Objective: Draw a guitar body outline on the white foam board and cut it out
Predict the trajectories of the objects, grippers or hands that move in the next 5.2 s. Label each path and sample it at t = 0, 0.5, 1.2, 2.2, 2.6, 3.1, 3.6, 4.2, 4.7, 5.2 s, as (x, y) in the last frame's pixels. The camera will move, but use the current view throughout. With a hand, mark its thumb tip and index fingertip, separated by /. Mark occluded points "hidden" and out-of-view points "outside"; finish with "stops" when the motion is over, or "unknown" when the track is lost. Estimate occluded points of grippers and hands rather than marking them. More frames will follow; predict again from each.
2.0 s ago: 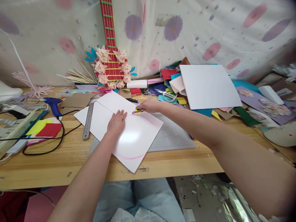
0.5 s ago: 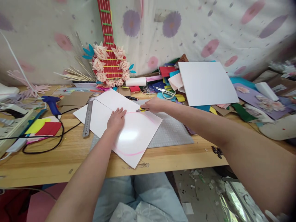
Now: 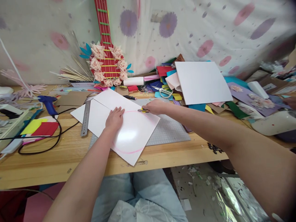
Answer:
white foam board with pink outline: (121, 128) (121, 126) (118, 126) hidden hidden hidden (110, 121) stops
yellow and black utility knife: (145, 110) (148, 112) (149, 110) (144, 106) (146, 108) (148, 110) (151, 112) (153, 115) (163, 123) (166, 108)
right hand: (147, 110)/(143, 110) (149, 113)/(147, 112) (151, 110)/(147, 109) (144, 106)/(142, 106) (147, 108)/(145, 108) (149, 110)/(148, 110) (152, 112)/(151, 111) (154, 116)/(152, 116) (160, 120)/(158, 121) (160, 107)/(159, 103)

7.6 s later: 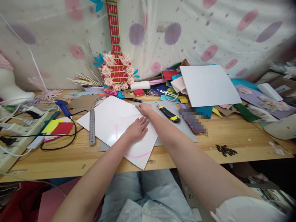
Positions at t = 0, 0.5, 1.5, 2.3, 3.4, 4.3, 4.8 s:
white foam board with pink outline: (120, 128) (120, 128) (128, 124) (129, 128) stops
yellow and black utility knife: (169, 114) (169, 114) (169, 114) (169, 114) (169, 114) (169, 110) (139, 114)
white foam board offcut: hidden hidden (127, 98) (131, 103) stops
right hand: (135, 105)/(139, 108) (136, 106)/(138, 109) (142, 102)/(145, 103) (140, 112)/(145, 108) (141, 112)/(146, 107) (163, 108)/(163, 107) (138, 117)/(136, 113)

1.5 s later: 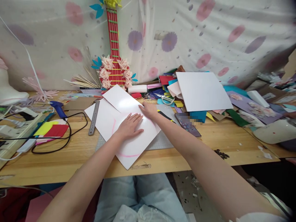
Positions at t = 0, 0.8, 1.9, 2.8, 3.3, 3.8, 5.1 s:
yellow and black utility knife: (165, 116) (165, 116) (165, 116) (165, 115) (135, 118) (133, 118) (142, 117)
white foam board offcut: (125, 102) (128, 107) stops
left hand: (142, 130)/(143, 118) (141, 132)/(140, 122) (141, 132)/(140, 122) (127, 123)/(121, 113) (128, 124)/(120, 114) (128, 124)/(123, 115) (128, 124)/(124, 116)
right hand: (139, 106)/(142, 107) (137, 115)/(142, 111) (138, 115)/(143, 110) (160, 112)/(159, 111) (135, 120)/(133, 117) (133, 119)/(130, 116) (144, 119)/(139, 116)

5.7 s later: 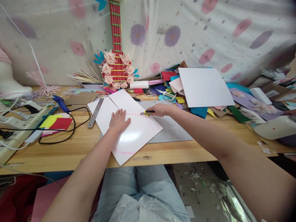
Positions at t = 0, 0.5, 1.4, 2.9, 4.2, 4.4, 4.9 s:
white foam board with pink outline: (126, 127) (125, 127) (124, 128) (125, 126) (125, 126) (128, 127) (145, 129)
yellow and black utility knife: (149, 113) (166, 109) (170, 111) stops
white foam board offcut: (129, 104) (129, 104) (130, 102) (208, 75) (203, 89) stops
left hand: (129, 118)/(125, 111) (127, 117)/(122, 106) (118, 116)/(117, 106) (124, 118)/(124, 112) (131, 115)/(131, 108) (134, 115)/(133, 107) (130, 115)/(130, 107)
right hand: (150, 116)/(147, 113) (163, 110)/(162, 106) (148, 112)/(148, 114) (188, 90)/(187, 91) (143, 111)/(145, 111) (143, 112)/(143, 112) (154, 110)/(151, 110)

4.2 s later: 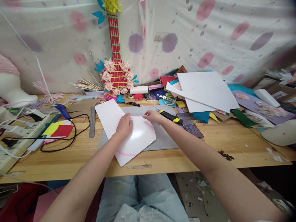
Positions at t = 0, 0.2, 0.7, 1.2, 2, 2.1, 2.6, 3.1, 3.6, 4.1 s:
white foam board with pink outline: (125, 133) (128, 133) (145, 136) (139, 94) (121, 131) (123, 135) (123, 137) (122, 134) stops
yellow and black utility knife: (170, 117) (170, 117) (170, 117) (170, 117) (170, 117) (170, 117) (165, 114) (143, 118) (142, 117) (146, 119)
left hand: (131, 121)/(131, 114) (134, 121)/(133, 113) (129, 121)/(130, 113) (127, 107)/(122, 98) (140, 125)/(137, 111) (141, 128)/(138, 114) (140, 132)/(140, 124) stops
right hand: (143, 117)/(145, 116) (143, 117)/(143, 118) (154, 115)/(151, 116) (159, 96)/(158, 95) (137, 118)/(137, 115) (139, 118)/(138, 117) (163, 116)/(166, 111) (142, 117)/(139, 113) (143, 118)/(137, 115) (147, 119)/(141, 116)

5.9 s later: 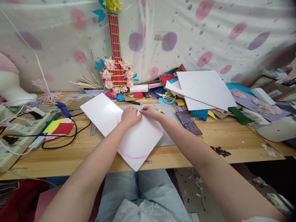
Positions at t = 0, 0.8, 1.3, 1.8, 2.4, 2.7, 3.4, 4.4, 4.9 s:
white foam board with pink outline: (127, 129) (133, 132) (129, 131) (128, 123) (131, 126) (137, 123) (139, 119) stops
yellow and black utility knife: (160, 112) (160, 112) (160, 112) (168, 116) (162, 117) (161, 111) (162, 116) (164, 114) (167, 116)
steel ruler: (93, 129) (93, 129) (93, 129) (93, 129) (93, 129) (93, 129) (97, 110) (123, 114) (128, 119)
left hand: (140, 113)/(137, 114) (136, 114)/(133, 116) (131, 114)/(128, 116) (128, 107)/(126, 108) (133, 123)/(132, 118) (140, 122)/(136, 116) (102, 117)/(95, 113) (120, 118)/(122, 114) (131, 122)/(133, 119)
right hand: (140, 112)/(140, 114) (145, 108)/(147, 109) (150, 103)/(152, 104) (164, 105)/(165, 106) (157, 110)/(156, 112) (156, 110)/(157, 109) (158, 115)/(158, 112) (160, 113)/(161, 108) (163, 114)/(165, 112)

